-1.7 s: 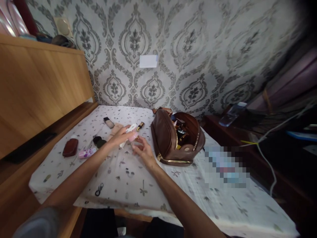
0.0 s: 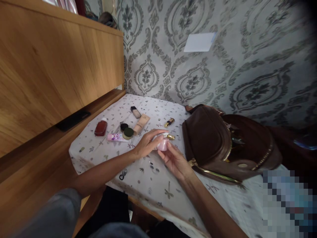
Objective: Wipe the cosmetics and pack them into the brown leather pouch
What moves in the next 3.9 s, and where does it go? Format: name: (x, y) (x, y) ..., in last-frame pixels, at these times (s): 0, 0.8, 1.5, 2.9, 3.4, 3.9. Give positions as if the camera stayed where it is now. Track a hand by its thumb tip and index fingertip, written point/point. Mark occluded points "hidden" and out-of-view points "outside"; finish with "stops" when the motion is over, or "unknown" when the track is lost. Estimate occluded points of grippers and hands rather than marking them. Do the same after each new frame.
small pink cosmetic jar: (162, 144) (160, 148) (159, 149) (162, 145) (169, 138) (169, 140)
left hand: (164, 135)/(170, 133) (165, 134)/(164, 135) (165, 135)/(166, 136) (161, 130)/(163, 136) unknown
right hand: (167, 142)/(163, 140) (164, 142)/(160, 140) (164, 143)/(158, 142) (167, 143)/(161, 140) (171, 141)/(169, 136) (165, 143)/(169, 140)

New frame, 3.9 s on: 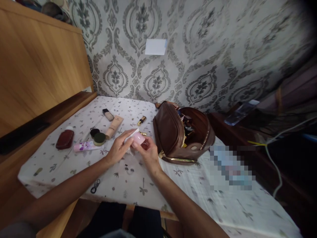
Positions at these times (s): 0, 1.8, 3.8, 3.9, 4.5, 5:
small pink cosmetic jar: (138, 139) hidden hidden hidden (187, 127) (188, 129)
white wipe: (131, 136) (137, 148) (138, 149) (138, 149) (138, 146) hidden
left hand: (133, 137)/(138, 130) (136, 150)/(142, 145) (137, 151)/(141, 146) (137, 151)/(142, 146) (139, 148)/(143, 144) (110, 116)/(114, 109)
right hand: (134, 142)/(139, 138) (185, 135)/(184, 120) unknown

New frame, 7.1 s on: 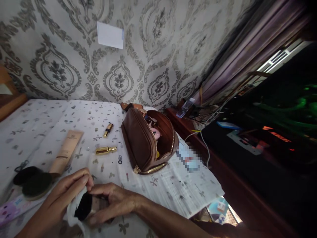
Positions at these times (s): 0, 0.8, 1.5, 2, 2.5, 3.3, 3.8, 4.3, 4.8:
white wipe: (74, 210) (78, 200) outside (59, 230) (54, 207) outside (55, 233) outside outside
foundation bottle with black cap: (89, 206) (107, 164) (102, 163) (97, 172) stops
dark red bottle with white cap: outside outside outside (53, 206) (61, 226) (70, 235) outside outside (97, 212)
left hand: (89, 175)/(86, 190) (79, 180)/(83, 179) outside (69, 201)/(58, 175) (61, 167)/(54, 180) (72, 237)/(84, 206) (48, 214)/(66, 199) (86, 205)/(77, 221) (82, 208)/(92, 194)
right hand: outside/(84, 213) (93, 179)/(96, 163) (99, 180)/(106, 157) (65, 218)/(50, 202) (61, 225)/(56, 202) (79, 232)/(81, 196) outside/(78, 221) outside/(89, 233) (91, 224)/(88, 207)

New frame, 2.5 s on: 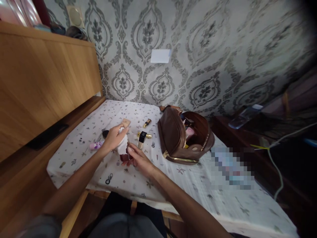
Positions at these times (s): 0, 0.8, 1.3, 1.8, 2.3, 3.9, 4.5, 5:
white wipe: (122, 144) (118, 160) (126, 148) (134, 161) (134, 163) (133, 148) (137, 159) (133, 157)
dark red bottle with white cap: (125, 152) (127, 159) (133, 162) (138, 168) (141, 153) (133, 162) (135, 165) (135, 164)
left hand: (128, 127)/(123, 133) (129, 159)/(133, 153) (126, 138)/(130, 139) (138, 145)/(132, 153) (135, 147)/(139, 147) (130, 147)/(134, 147) (130, 160)/(140, 159) (126, 161)/(133, 157)
right hand: (128, 147)/(122, 144) (132, 157)/(132, 148) (132, 158)/(130, 157) (133, 163)/(135, 164) (138, 155)/(136, 152) (139, 168)/(140, 164) stops

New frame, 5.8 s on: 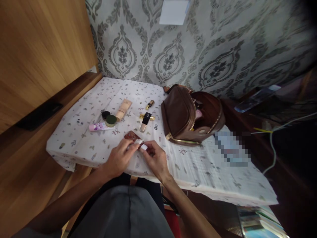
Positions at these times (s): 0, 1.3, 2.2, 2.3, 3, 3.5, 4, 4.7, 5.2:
white wipe: (138, 142) (141, 144) (141, 145) (141, 145) (146, 144) (129, 133) (134, 133) (131, 131) (125, 134)
dark red bottle with white cap: (134, 139) (134, 138) (138, 139) (138, 139) (135, 140) (138, 142) (141, 142) (140, 144) (138, 142)
left hand: (132, 149)/(139, 144) (137, 147)/(143, 143) (135, 145)/(142, 142) (137, 147)/(144, 145) (136, 146)/(144, 141) (126, 134)/(132, 131) (130, 138)/(136, 131) (128, 133)/(134, 129) (128, 136)/(132, 133)
right hand: (141, 149)/(142, 145) (142, 149)/(142, 145) (141, 150)/(146, 150) (141, 150)/(145, 151) (145, 145)/(147, 146) (142, 148)/(147, 148) (145, 146)/(148, 146) (151, 146)/(149, 146) (149, 146)/(147, 144)

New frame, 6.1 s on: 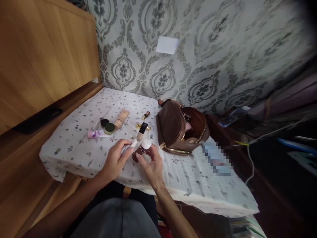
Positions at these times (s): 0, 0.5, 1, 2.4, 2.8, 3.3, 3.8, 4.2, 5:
white wipe: (130, 146) (134, 152) (139, 157) (137, 158) (137, 158) (137, 158) (137, 157) (137, 157) (134, 140)
dark red bottle with white cap: (142, 151) (152, 162) (216, 113) (193, 133) (195, 133) (194, 133) (194, 133) (194, 133) (195, 127)
left hand: (134, 148)/(133, 147) (143, 144)/(140, 152) (140, 151)/(139, 156) (134, 155)/(138, 157) (135, 154)/(137, 158) (136, 153)/(137, 157) (138, 152)/(138, 157) (137, 152)/(137, 157) (137, 133)/(135, 139)
right hand: (137, 153)/(141, 145) (145, 169)/(149, 153) (210, 121)/(222, 106) (198, 133)/(191, 131) (202, 131)/(196, 132) (201, 132)/(195, 131) (201, 129)/(194, 131) (201, 130)/(197, 132) (177, 136)/(173, 132)

